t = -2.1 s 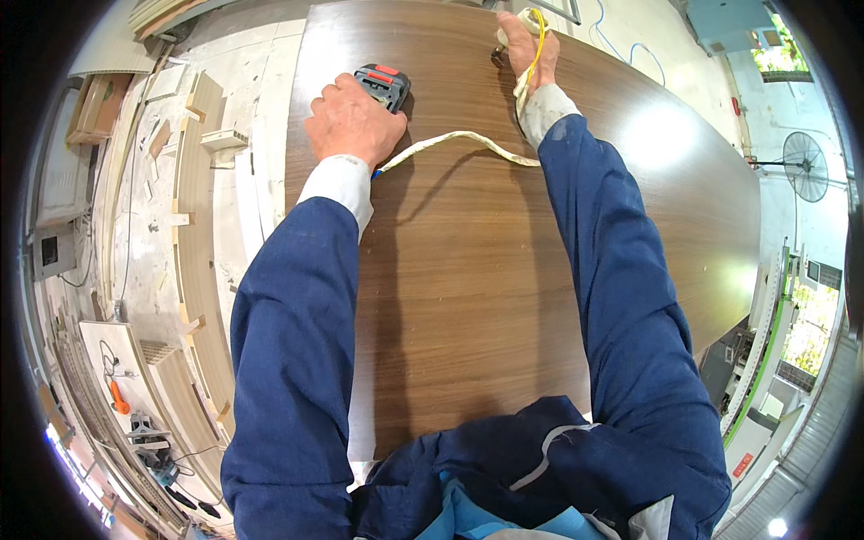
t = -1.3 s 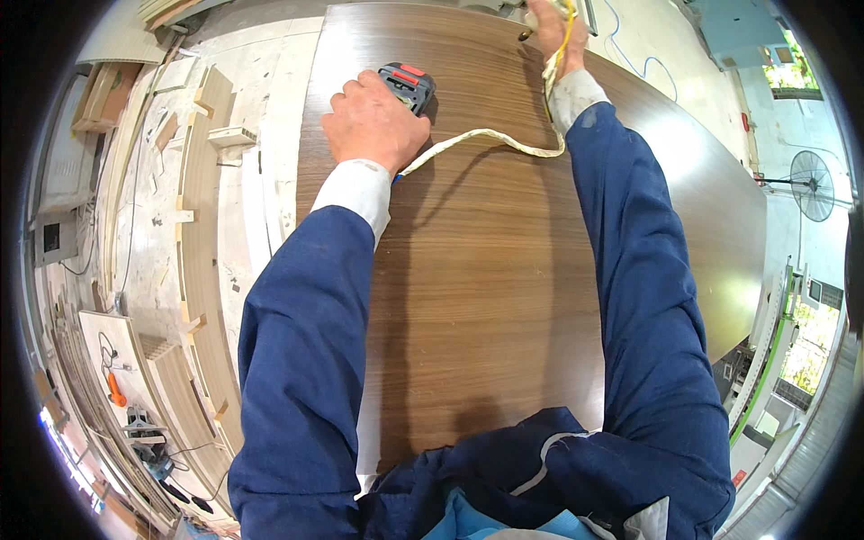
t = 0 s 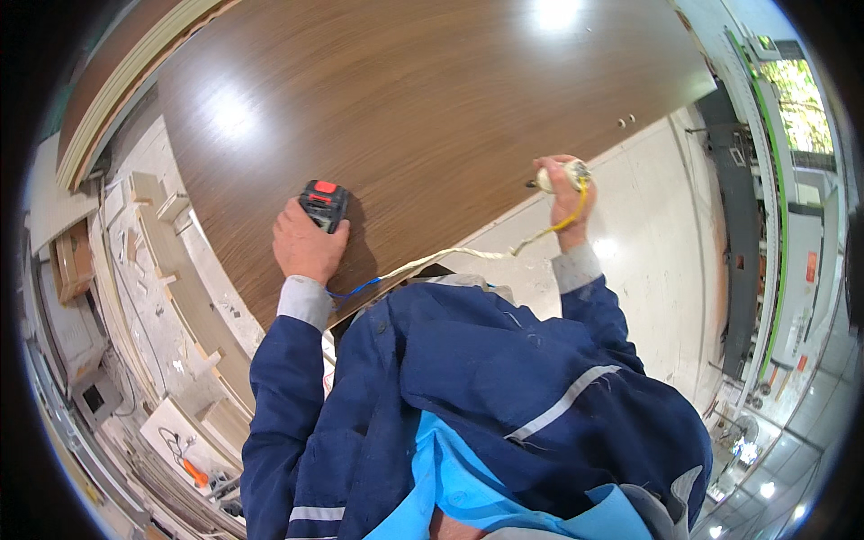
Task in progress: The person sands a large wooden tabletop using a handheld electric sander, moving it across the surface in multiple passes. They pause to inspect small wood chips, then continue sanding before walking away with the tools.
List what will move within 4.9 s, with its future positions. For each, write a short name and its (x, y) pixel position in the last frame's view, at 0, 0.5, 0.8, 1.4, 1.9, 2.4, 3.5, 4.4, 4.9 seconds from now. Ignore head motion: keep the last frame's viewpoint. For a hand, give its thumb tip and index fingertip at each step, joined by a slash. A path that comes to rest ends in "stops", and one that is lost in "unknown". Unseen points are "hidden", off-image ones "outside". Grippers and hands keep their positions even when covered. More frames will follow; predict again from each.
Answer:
black and red battery pack: (321, 208) (311, 169) (306, 158) (300, 139) (300, 140) (299, 137) (288, 96) (282, 87) (277, 74)
white tape-wrapped rotary sander with cable: (560, 177) (551, 162) (539, 166) (527, 125) (504, 107) (500, 81) (464, 41) outside outside
left hand: (341, 223)/(299, 203) (333, 183)/(289, 173) (328, 168)/(283, 165) (324, 147)/(279, 150) (324, 147)/(277, 149) (323, 142)/(279, 149) (309, 100)/(266, 110) (300, 88)/(265, 101) (296, 77)/(261, 86)
right hand: (549, 164)/(547, 161) (535, 154)/(537, 153) (521, 159)/(526, 159) (503, 125)/(508, 127) (480, 105)/(487, 107) (477, 75)/(483, 78) (443, 36)/(448, 39) outside outside

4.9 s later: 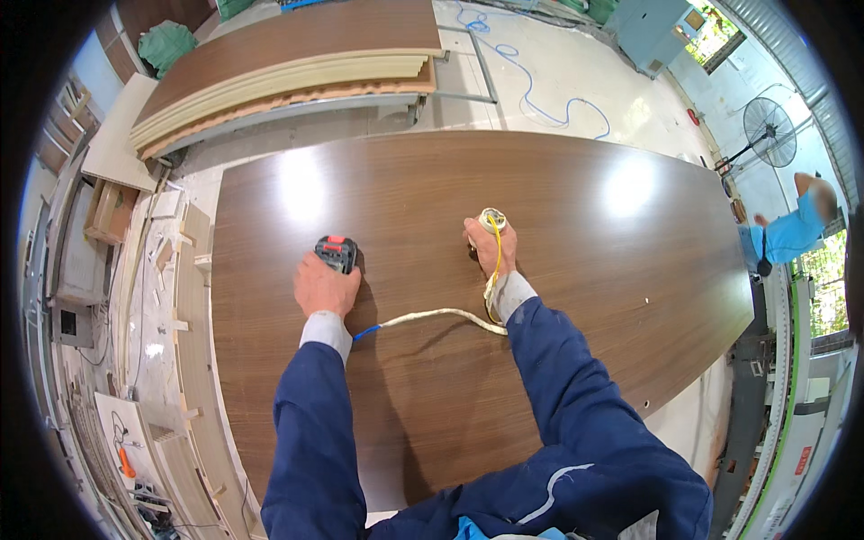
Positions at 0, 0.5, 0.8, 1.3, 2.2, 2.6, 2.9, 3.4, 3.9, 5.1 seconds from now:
black and red battery pack: (335, 258) (334, 252) (335, 253) (336, 254) (336, 257) (334, 257) (328, 255) (387, 324) (448, 376) (466, 418)
white tape-wrapped rotary sander with cable: (489, 225) (486, 196) (483, 186) (481, 144) (468, 128) (467, 118) (528, 129) (663, 377) (678, 403) (644, 418)
left hand: (352, 272)/(317, 262) (352, 267)/(313, 256) (351, 268)/(314, 257) (352, 270)/(312, 257) (353, 273)/(312, 257) (352, 274)/(310, 258) (346, 271)/(306, 256) (402, 341)/(365, 326) (462, 391)/(425, 377) (470, 429)/(447, 397)
right hand: (468, 218)/(472, 223) (465, 190)/(470, 194) (467, 176)/(469, 182) (463, 141)/(469, 143) (451, 120)/(458, 120) (454, 109)/(456, 115) (511, 119)/(519, 123) (665, 364)/(663, 361) (687, 392)/(680, 386) (637, 413)/(634, 406)

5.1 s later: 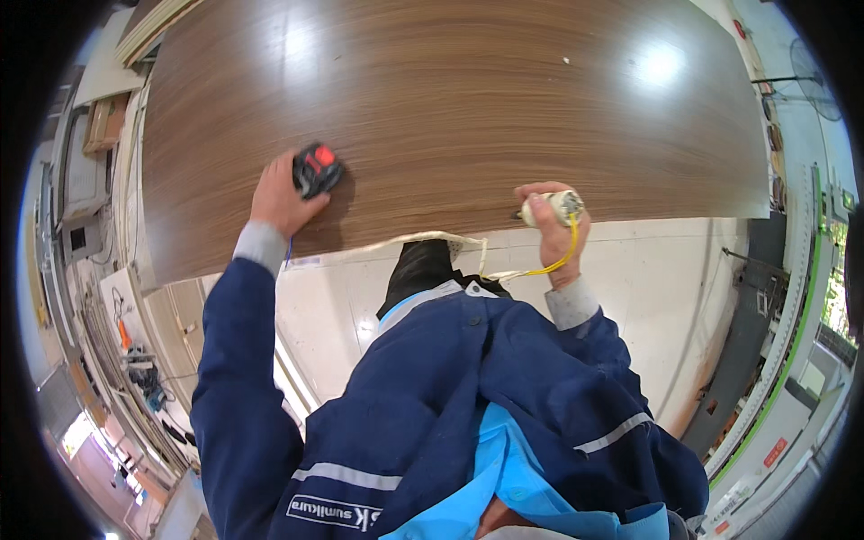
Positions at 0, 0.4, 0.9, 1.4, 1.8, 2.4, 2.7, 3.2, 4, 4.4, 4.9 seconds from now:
black and red battery pack: (315, 171) (268, 142) (262, 129) (269, 105) (273, 92) (276, 79) (277, 74) (278, 68) (274, 59) (275, 52) (275, 41)
white tape-wrapped rotary sander with cable: (551, 208) (533, 184) (534, 182) (524, 152) (515, 132) (524, 80) (526, 65) (511, 57) (507, 13) outside outside
left hand: (318, 184)/(293, 145) (286, 152)/(252, 148) (284, 139)/(244, 137) (291, 115)/(249, 117) (294, 100)/(251, 105) (298, 86)/(254, 94) (299, 81)/(256, 89) (300, 74)/(256, 83) (295, 65)/(254, 73) (293, 58)/(253, 65) (293, 46)/(253, 52)
right hand: (534, 192)/(535, 184) (511, 172)/(513, 168) (507, 173)/(514, 170) (496, 145)/(505, 145) (491, 124)/(498, 127) (499, 79)/(502, 83) (499, 63)/(502, 67) (490, 43)/(495, 46) (482, 5)/(486, 10) outside outside

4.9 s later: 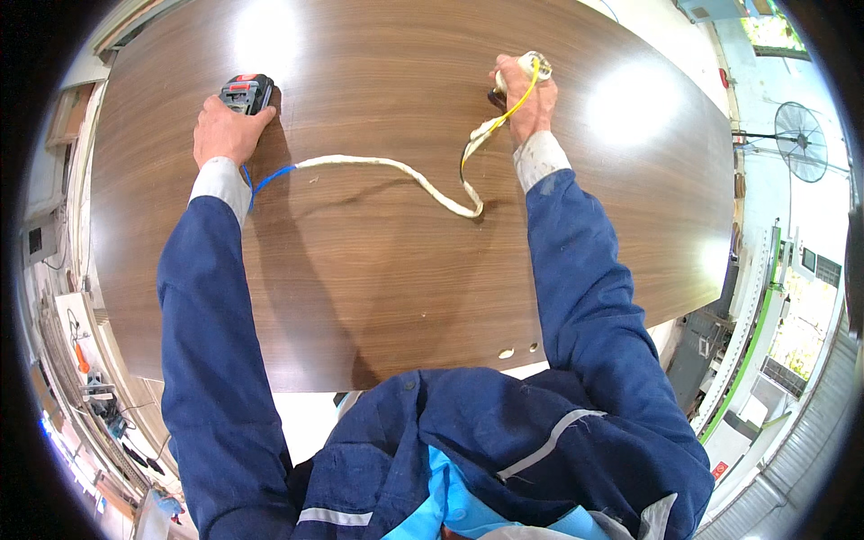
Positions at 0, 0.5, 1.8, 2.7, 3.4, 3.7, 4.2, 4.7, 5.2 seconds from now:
black and red battery pack: (246, 96) (248, 91) (263, 79) (260, 82) (266, 112) (395, 204) (438, 203) (434, 192) (432, 177)
white tape-wrapped rotary sander with cable: (522, 72) (530, 39) outside outside (656, 86) (661, 294) (631, 319) (616, 304) (632, 282)
left hand: (268, 109)/(218, 107) (269, 107)/(221, 100) (282, 96)/(237, 82) (280, 98)/(236, 81) (294, 124)/(240, 111) (411, 226)/(365, 189) (455, 229)/(412, 195) (451, 219)/(401, 186) (450, 203)/(398, 176)
right hand: (507, 54)/(504, 62) (510, 26)/(509, 30) outside outside (654, 67)/(647, 63) (663, 282)/(659, 272) (626, 309)/(624, 303) (607, 298)/(605, 294) (617, 276)/(615, 273)

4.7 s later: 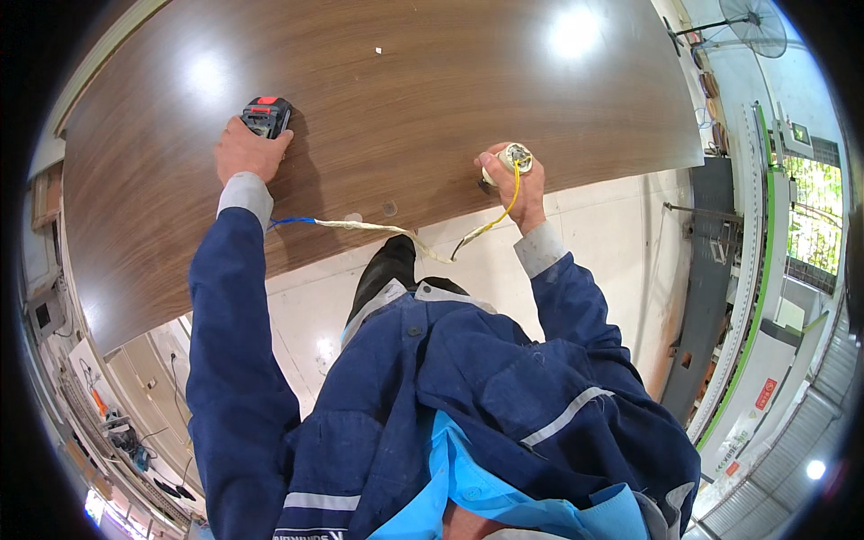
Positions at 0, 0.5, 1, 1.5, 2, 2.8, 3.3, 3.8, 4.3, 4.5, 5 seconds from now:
black and red battery pack: (265, 119) (260, 108) (257, 97) (253, 89) (248, 77) (243, 66) (240, 52) (236, 41) (235, 33) (235, 31) (234, 24)
white tape-wrapped rotary sander with cable: (508, 162) (513, 126) (494, 102) (493, 71) (477, 41) (458, 15) outside outside outside outside outside
left hand: (284, 135)/(239, 126) (280, 122)/(236, 120) (277, 108)/(233, 110) (274, 96)/(230, 103) (269, 85)/(225, 92) (262, 72)/(220, 78) (258, 58)/(216, 65) (254, 47)/(214, 54) (253, 38)/(212, 44) (251, 37)/(212, 42) (250, 29)/(212, 36)
right hand: (487, 155)/(490, 155) (485, 124)/(487, 124) (471, 95)/(476, 98) (470, 64)/(472, 69) (460, 35)/(463, 40) (438, 5)/(442, 11) outside outside outside outside outside

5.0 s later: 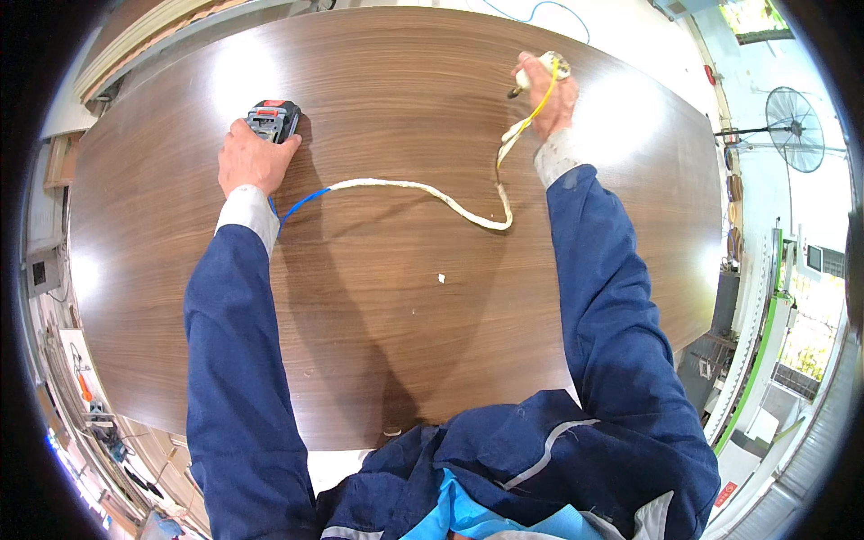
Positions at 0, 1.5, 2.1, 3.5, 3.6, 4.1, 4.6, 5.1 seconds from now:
black and red battery pack: (273, 123) (272, 107) (277, 117) (404, 282) (403, 281) (400, 281) (394, 274) (393, 261)
white tape-wrapped rotary sander with cable: (543, 69) (537, 5) (640, 128) (634, 361) (634, 359) (629, 345) (631, 320) (632, 300)
left hand: (293, 139)/(245, 131) (290, 123)/(244, 116) (300, 136)/(256, 126) (428, 299)/(375, 283) (427, 299)/(373, 282) (426, 298)/(369, 282) (420, 289)/(362, 278) (418, 277)/(358, 265)
right hand: (522, 57)/(523, 66) outside/(519, 0) (644, 115)/(632, 112) (625, 356)/(625, 350) (624, 355)/(625, 350) (618, 341)/(617, 338) (620, 316)/(618, 315) (622, 290)/(621, 288)

